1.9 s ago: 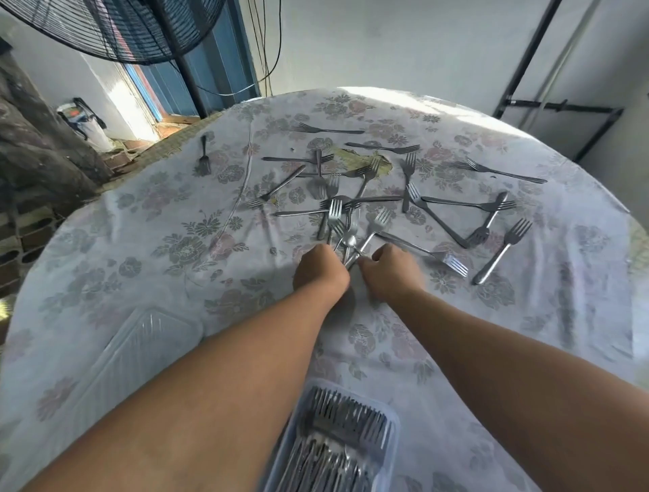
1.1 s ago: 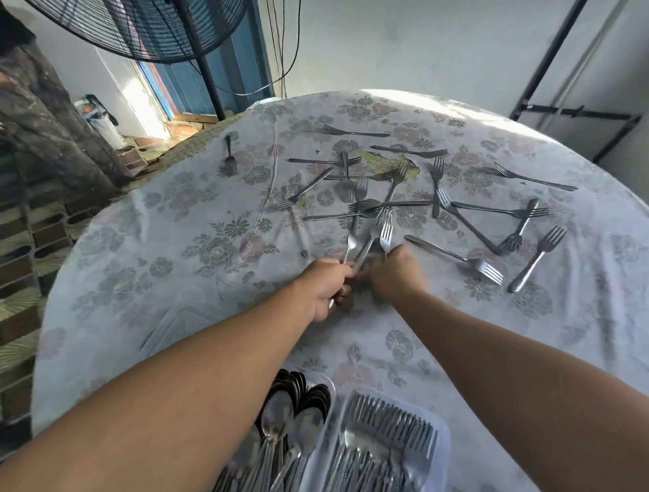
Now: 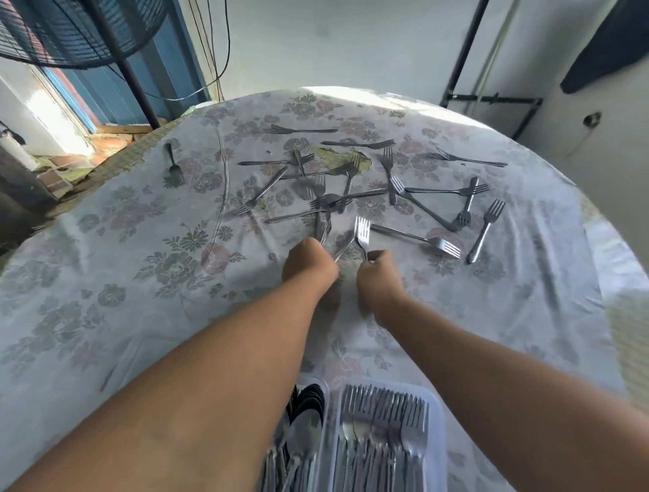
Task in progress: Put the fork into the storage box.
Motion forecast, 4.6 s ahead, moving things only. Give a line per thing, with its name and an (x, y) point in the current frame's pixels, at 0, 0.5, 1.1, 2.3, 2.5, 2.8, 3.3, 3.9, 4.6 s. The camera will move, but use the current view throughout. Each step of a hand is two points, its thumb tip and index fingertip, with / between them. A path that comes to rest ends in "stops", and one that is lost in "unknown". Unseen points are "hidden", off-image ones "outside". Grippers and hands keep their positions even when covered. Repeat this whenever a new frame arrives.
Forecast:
small bunch of steel forks: (323, 238) (352, 262) (431, 342) outside outside outside outside hidden hidden
steel fork: (364, 251) (394, 265) (463, 368) (378, 459) (389, 486) (406, 473) hidden hidden hidden
steel fork: (347, 244) (361, 239) (415, 308) hidden hidden hidden hidden hidden hidden
left hand: (317, 266)/(317, 259) (356, 280)/(357, 289) (420, 385)/(429, 405) outside outside/(369, 489) outside/(343, 456) outside/(361, 471) outside/(381, 467) outside/(371, 440)
right hand: (369, 269)/(365, 262) (382, 270)/(382, 282) (427, 377)/(416, 395) (370, 483)/(354, 483) (367, 481)/(347, 489) (395, 463)/(372, 475) (406, 474)/(402, 448) (406, 447)/(390, 407) (427, 413)/(418, 404)

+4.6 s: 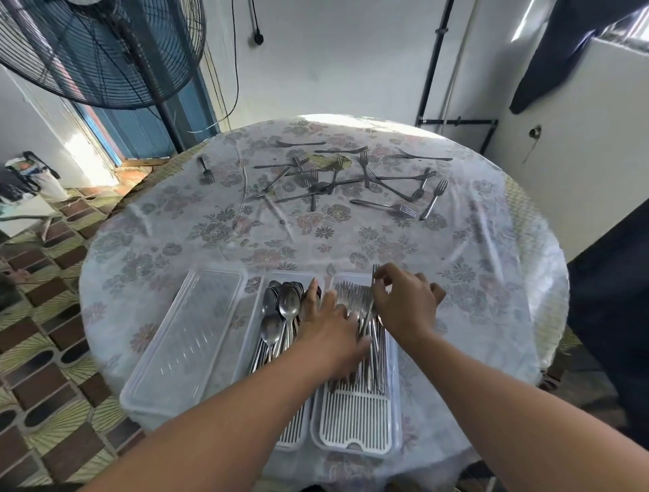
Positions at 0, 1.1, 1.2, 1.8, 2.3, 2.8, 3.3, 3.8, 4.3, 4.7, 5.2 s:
steel fork: (384, 208) (384, 208) (384, 208) (384, 208) (384, 208) (387, 204) (381, 197) (392, 194) (387, 193) (382, 192) (377, 191)
steel fork: (433, 200) (433, 200) (433, 200) (433, 200) (433, 200) (434, 200) (427, 200) (426, 184) (423, 189) (418, 174) (405, 186)
steel fork: (422, 185) (422, 185) (422, 185) (422, 185) (422, 185) (422, 185) (422, 185) (422, 185) (427, 186) (411, 167) (401, 184)
steel fork: (406, 178) (406, 178) (406, 178) (406, 178) (406, 178) (406, 178) (406, 178) (406, 178) (406, 178) (403, 177) (400, 194)
left hand: (373, 334)/(352, 310) (356, 338)/(348, 318) (360, 335)/(347, 316) (358, 272)/(353, 266) (396, 222)/(392, 224) (404, 210)/(405, 203) (390, 190)/(386, 191) (403, 190)/(387, 186) (401, 182)/(389, 189) (392, 177)/(378, 190) (388, 199)/(376, 195)
right hand: (382, 277)/(377, 276) (348, 329)/(348, 302) (350, 326)/(349, 297) (375, 268)/(371, 260) (408, 214)/(407, 215) (428, 200)/(430, 201) (433, 197)/(437, 187) (432, 183)/(426, 182) (426, 181)/(425, 185) (421, 169)/(419, 170) (408, 184)/(412, 187)

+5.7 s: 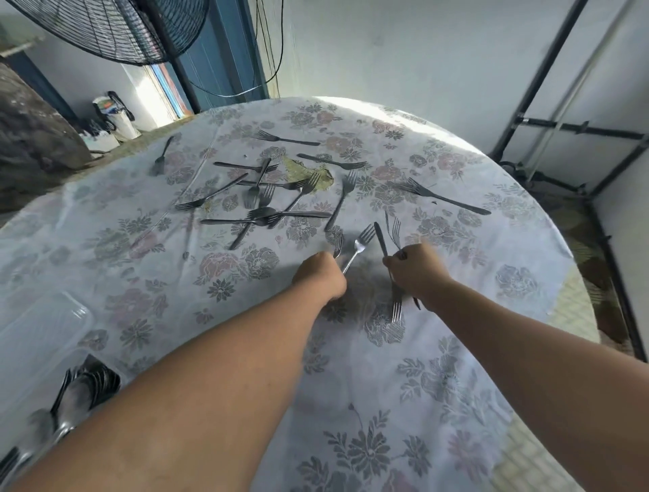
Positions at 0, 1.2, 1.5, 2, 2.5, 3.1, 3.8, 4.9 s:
steel fork: (404, 261) (103, 396) hidden hidden hidden hidden hidden hidden
steel fork: (389, 272) (179, 381) (135, 463) outside outside hidden hidden hidden
steel fork: (350, 263) (101, 441) (102, 491) hidden hidden hidden hidden hidden
left hand: (331, 277)/(328, 271) (97, 466)/(85, 465) outside outside (23, 401)/(33, 400) (86, 446)/(73, 481) (119, 462)/(123, 460) outside/(143, 456)
right hand: (387, 259)/(401, 273) (122, 393)/(132, 383) (116, 482)/(81, 478) outside outside outside outside/(131, 481) (145, 479)/(175, 416)

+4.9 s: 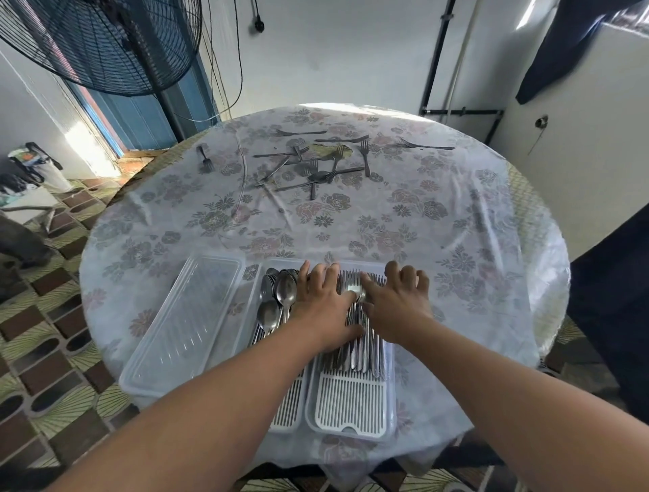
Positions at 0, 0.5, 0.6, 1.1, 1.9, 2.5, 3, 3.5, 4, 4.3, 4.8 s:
steel fork: (425, 146) (425, 146) (425, 146) (425, 146) (425, 146) (413, 159) (385, 165) (350, 172) (339, 173) (335, 177) (344, 185)
steel fork: (365, 158) (365, 158) (365, 158) (365, 158) (365, 158) (368, 165) (364, 178) (312, 173) (310, 189) (309, 201) (314, 199)
steel fork: (334, 165) (334, 165) (334, 165) (334, 165) (334, 165) (334, 165) (334, 165) (334, 165) (334, 165) (335, 177) (364, 203)
steel fork: (312, 182) (312, 182) (312, 182) (312, 182) (312, 182) (312, 182) (312, 182) (312, 182) (312, 189) (311, 197) (316, 193)
steel fork: (341, 172) (341, 172) (341, 172) (341, 172) (341, 172) (341, 172) (341, 172) (341, 172) (334, 172) (328, 178) (330, 187)
left hand: (365, 327)/(353, 296) (352, 245)/(349, 248) (358, 231)/(357, 238) (398, 188)/(398, 195) (396, 158)/(395, 164) (375, 170)/(375, 169) (371, 184)/(367, 189) (323, 173)/(326, 184) (310, 194)/(313, 190) (314, 198)/(313, 202) (323, 199)/(321, 204)
right hand: (365, 300)/(364, 265) (377, 253)/(380, 241) (381, 241)/(381, 232) (417, 186)/(412, 189) (410, 154)/(406, 154) (420, 156)/(413, 154) (393, 158)/(387, 156) (347, 172)/(348, 170) (345, 174)/(338, 170) (339, 175)/(335, 176) (342, 187)/(348, 181)

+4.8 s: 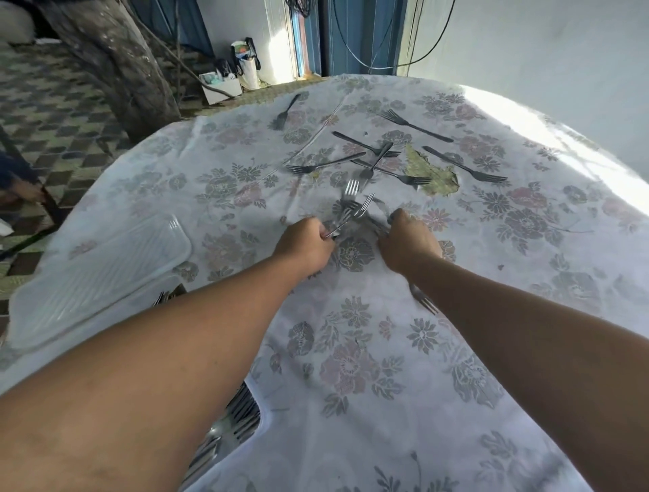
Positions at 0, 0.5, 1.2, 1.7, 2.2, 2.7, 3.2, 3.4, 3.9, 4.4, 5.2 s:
steel fork: (390, 233) (383, 208) hidden hidden hidden hidden hidden hidden hidden hidden hidden
steel fork: (333, 228) (310, 231) (263, 250) (242, 270) (190, 368) (175, 385) (187, 384) (191, 381) (186, 399) (169, 432) hidden
steel fork: (408, 272) (383, 274) (330, 304) (270, 298) (186, 413) (162, 438) (167, 430) hidden hidden hidden hidden
steel fork: (373, 223) (334, 215) stops
left hand: (329, 239)/(325, 242) (311, 225)/(311, 234) (266, 246)/(268, 266) (228, 281)/(234, 299) (155, 375)/(137, 397) (143, 403)/(132, 418) (152, 399)/(151, 407) (157, 397)/(153, 405) (147, 408)/(142, 417) (114, 408)/(153, 377) (162, 469)/(202, 429)
right hand: (382, 235)/(398, 232) (385, 218)/(387, 221) (296, 288)/(281, 282) (214, 307)/(222, 325) (151, 426)/(145, 432) (137, 454)/(143, 444) (133, 462)/(180, 416) (137, 463)/(174, 415) (148, 413)/(152, 402) (170, 432)/(174, 437) (190, 441)/(229, 426)

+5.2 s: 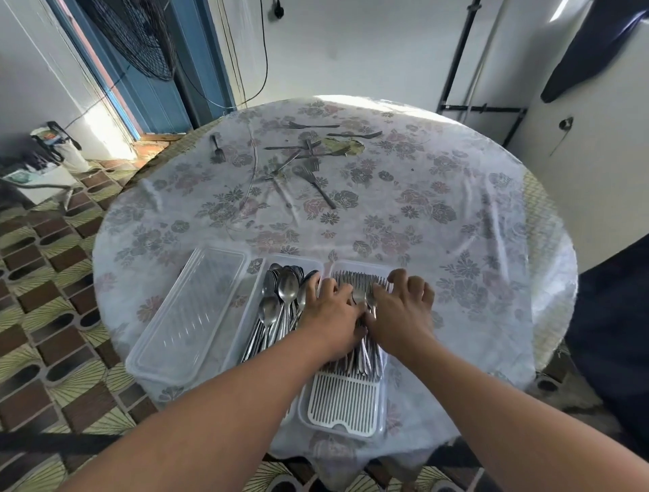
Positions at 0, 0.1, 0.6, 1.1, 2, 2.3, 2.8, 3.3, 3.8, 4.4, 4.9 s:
steel fork: (317, 188) (317, 188) (317, 188) (317, 188) (317, 188) (317, 188) (317, 188) (317, 188) (317, 188) (318, 187) (290, 180)
steel fork: (216, 148) (216, 148) (216, 148) (216, 148) (216, 148) (216, 148) (216, 148) (216, 148) (259, 137) (293, 160) (283, 151)
steel fork: (284, 163) (284, 163) (284, 163) (284, 163) (284, 163) (284, 163) (284, 163) (284, 164) (290, 152) (315, 183) (298, 184)
steel fork: (322, 154) (322, 154) (322, 154) (322, 154) (322, 154) (322, 154) (322, 154) (322, 154) (322, 154) (322, 154) (297, 160)
left hand: (369, 324)/(364, 305) (372, 324)/(369, 299) (348, 279)/(348, 257) (231, 229)/(236, 230) (190, 164)/(191, 170) (205, 153)/(207, 158) (198, 158)/(216, 149) (210, 155)/(218, 149) (262, 133)/(258, 138) (294, 158)/(296, 163) (271, 158)/(272, 156)
right hand: (365, 311)/(376, 292) (367, 310)/(382, 288) (355, 285)/(359, 257) (257, 227)/(261, 227) (214, 170)/(218, 177) (222, 162)/(226, 163) (236, 165)/(244, 162) (262, 174)/(275, 182) (288, 147)/(288, 151) (305, 178)/(310, 182) (283, 169)/(290, 179)

